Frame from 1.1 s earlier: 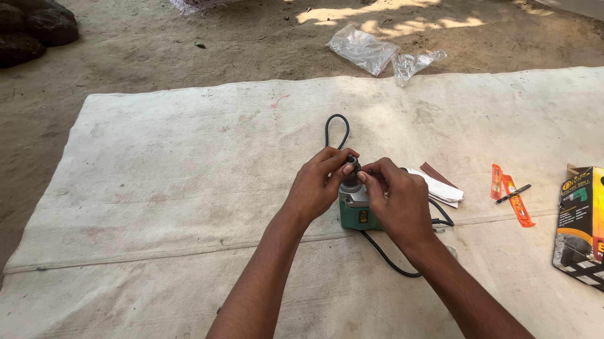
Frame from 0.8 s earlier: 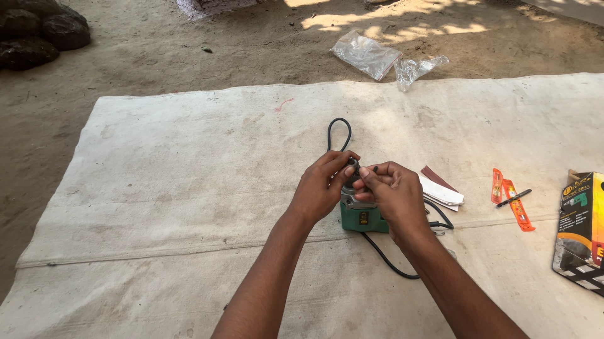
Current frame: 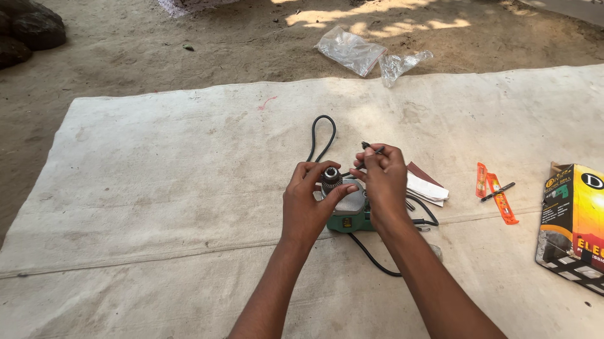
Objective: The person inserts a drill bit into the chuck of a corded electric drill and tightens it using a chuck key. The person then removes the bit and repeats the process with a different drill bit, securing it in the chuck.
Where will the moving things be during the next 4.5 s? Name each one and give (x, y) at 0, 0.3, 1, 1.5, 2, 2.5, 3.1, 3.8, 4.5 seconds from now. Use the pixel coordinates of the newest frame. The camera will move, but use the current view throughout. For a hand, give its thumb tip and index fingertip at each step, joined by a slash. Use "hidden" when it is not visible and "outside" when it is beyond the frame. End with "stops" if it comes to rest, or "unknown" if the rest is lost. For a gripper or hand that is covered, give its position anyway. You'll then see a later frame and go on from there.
green corded electric drill: (347, 209) (347, 215) (347, 218) (344, 219) (347, 208) (335, 214) (333, 221) (350, 211) (281, 221)
small black chuck key: (369, 152) (361, 161) (352, 160) (349, 161) (358, 173) (335, 180) hidden hidden hidden
left hand: (355, 188)/(340, 168) (355, 195)/(333, 162) (349, 196)/(330, 177) (358, 203)/(345, 175) (344, 172)/(338, 163) (315, 156)/(341, 167) (321, 155)/(342, 163) (348, 184)/(335, 161) (254, 174)/(244, 177)
right hand: (370, 150)/(369, 150) (357, 160)/(358, 159) (352, 161)/(355, 162) (350, 162)/(353, 162) (360, 180)/(360, 171) (339, 187)/(342, 182) (339, 175)/(340, 180) (367, 252)/(374, 213) (331, 250)/(328, 217)

